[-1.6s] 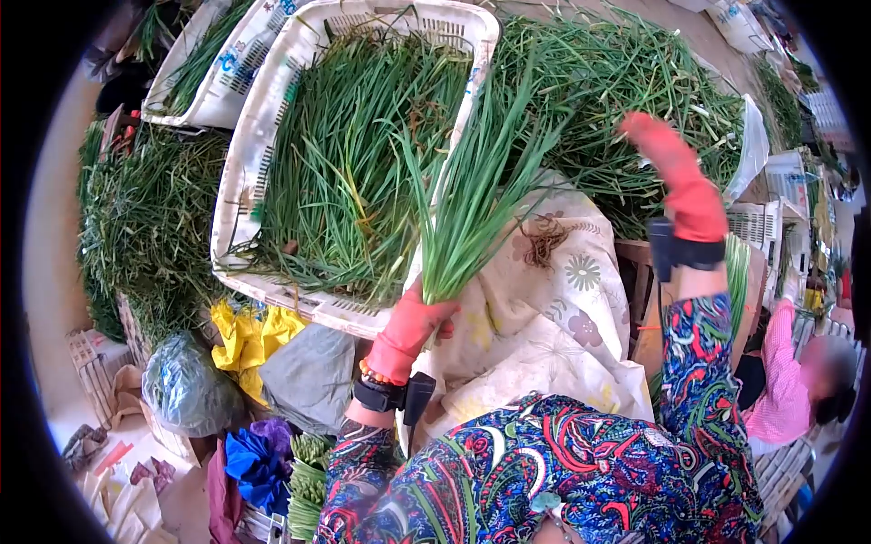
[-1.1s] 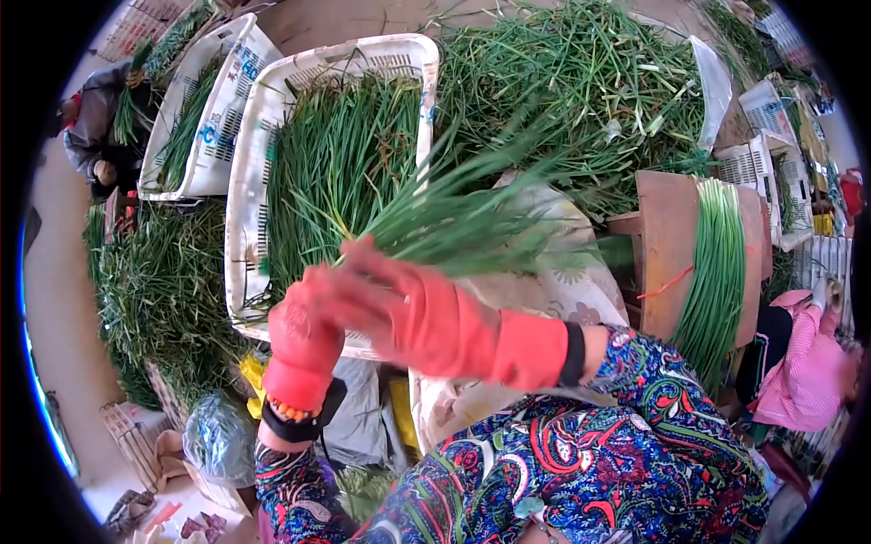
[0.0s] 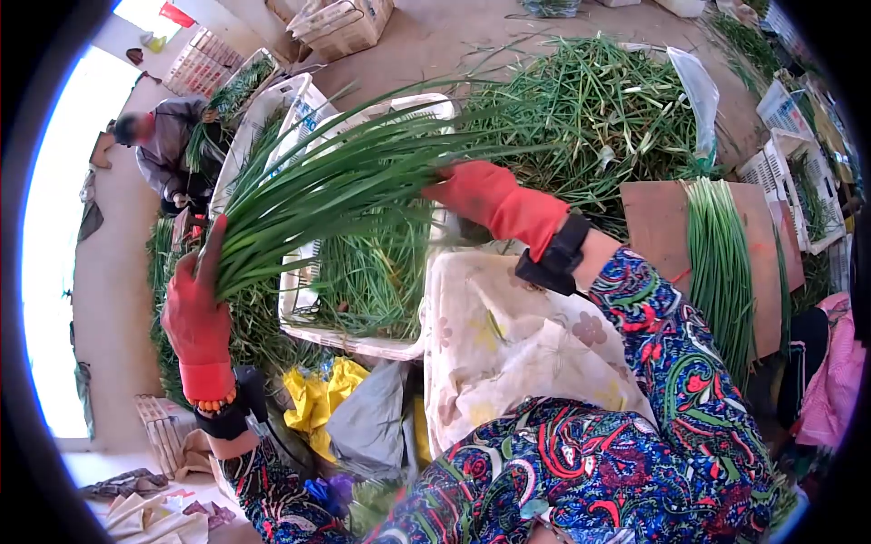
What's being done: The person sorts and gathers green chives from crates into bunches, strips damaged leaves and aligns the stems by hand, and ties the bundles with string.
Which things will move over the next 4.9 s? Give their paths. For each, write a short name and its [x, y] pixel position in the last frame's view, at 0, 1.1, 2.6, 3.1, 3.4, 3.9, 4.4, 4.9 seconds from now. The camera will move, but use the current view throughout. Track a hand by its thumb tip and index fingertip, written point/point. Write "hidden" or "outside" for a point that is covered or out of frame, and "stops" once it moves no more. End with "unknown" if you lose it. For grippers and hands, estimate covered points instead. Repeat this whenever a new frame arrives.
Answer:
bunch of trimmed green chives: [320, 190] [388, 164] [696, 258] [707, 265] [710, 255] [714, 240] stops
left hand: [203, 289]/[217, 221] [319, 160]/[322, 38] [712, 262]/[735, 249] [716, 258]/[741, 235] [690, 217]/[683, 174] [470, 222]/[470, 217] [401, 227]/[394, 215] [445, 193]/[422, 163]
right hand: [440, 192]/[445, 175] [490, 178]/[503, 13] [739, 239]/[735, 224] [771, 232]/[764, 198] [742, 137]/[711, 109] [428, 186]/[426, 177] [412, 198]/[410, 201] [449, 163]/[441, 172]

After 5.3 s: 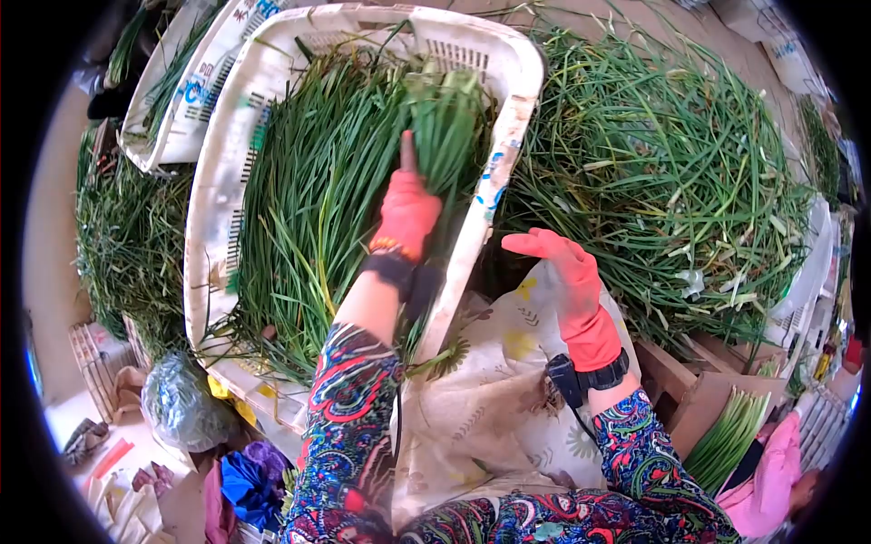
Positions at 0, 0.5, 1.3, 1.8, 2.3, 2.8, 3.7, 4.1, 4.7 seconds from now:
bunch of untrimmed chives with ragged ends: [438, 156] [456, 223] [280, 424] [585, 491] hidden outside outside outside outside
left hand: [425, 202]/[401, 137] [433, 300]/[392, 209] [339, 406]/[305, 347] [384, 384]/[369, 342] unknown
right hand: [552, 244]/[523, 236] [525, 125]/[456, 115] [312, 521]/[220, 375] unknown

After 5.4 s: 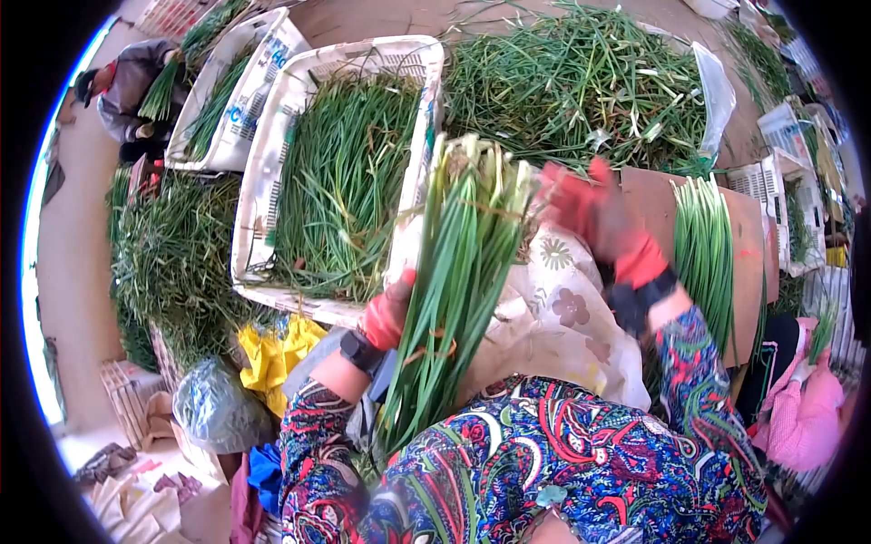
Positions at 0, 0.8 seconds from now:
bunch of untrimmed chives with ragged ends: [449, 286] [509, 206]
left hand: [400, 265]/[448, 278] [485, 329]/[469, 255]
right hand: [596, 159]/[549, 171] [517, 216]/[485, 202]

